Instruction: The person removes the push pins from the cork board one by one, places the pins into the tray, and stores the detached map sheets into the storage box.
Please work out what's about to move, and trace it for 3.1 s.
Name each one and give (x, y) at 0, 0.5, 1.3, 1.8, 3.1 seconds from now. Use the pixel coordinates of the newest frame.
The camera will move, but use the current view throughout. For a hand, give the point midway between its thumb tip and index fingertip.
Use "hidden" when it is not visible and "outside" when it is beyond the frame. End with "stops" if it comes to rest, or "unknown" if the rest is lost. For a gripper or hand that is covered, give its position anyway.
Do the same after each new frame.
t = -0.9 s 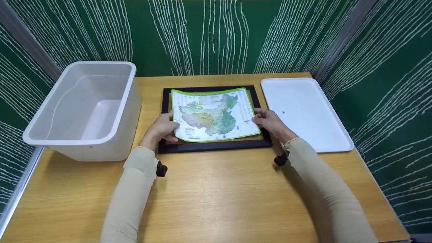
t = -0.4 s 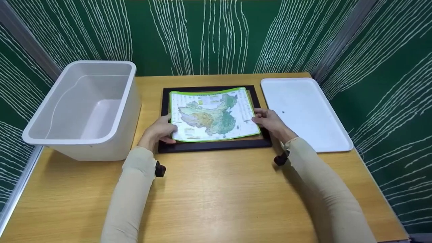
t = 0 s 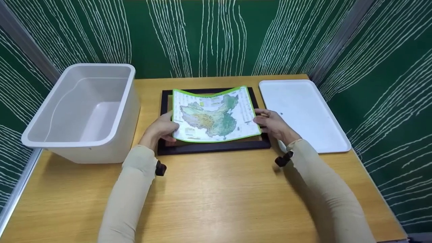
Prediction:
green-bordered map sheet: (214, 117) (210, 106) (180, 87) (162, 80) (127, 80)
left hand: (187, 119) (180, 109) (140, 90) (120, 90) (73, 94)
right hand: (261, 112) (258, 105) (240, 89) (227, 82) (188, 80)

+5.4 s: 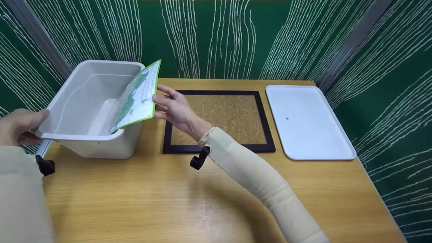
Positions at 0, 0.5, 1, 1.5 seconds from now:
green-bordered map sheet: (132, 103) (127, 106) (122, 109) hidden
right hand: (163, 90) (154, 96) (145, 103) unknown

